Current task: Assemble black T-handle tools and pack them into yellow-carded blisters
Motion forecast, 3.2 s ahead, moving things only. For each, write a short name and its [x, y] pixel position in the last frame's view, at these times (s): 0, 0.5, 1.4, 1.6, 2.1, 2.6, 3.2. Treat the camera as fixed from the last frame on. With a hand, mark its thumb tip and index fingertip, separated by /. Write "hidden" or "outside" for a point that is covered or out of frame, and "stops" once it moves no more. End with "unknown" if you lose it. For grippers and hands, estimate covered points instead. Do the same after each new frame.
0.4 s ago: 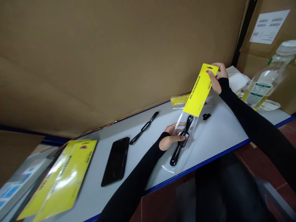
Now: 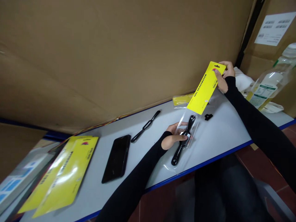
yellow backing card: [206, 88] [207, 88] [205, 91] [205, 92] [192, 109] [182, 132] [182, 130]
left hand: [190, 138]/[189, 125] [190, 138]/[191, 124] [191, 138]/[186, 115] [191, 138]/[187, 115] [188, 135]/[186, 114] [186, 127]/[183, 113] [188, 128]/[184, 114]

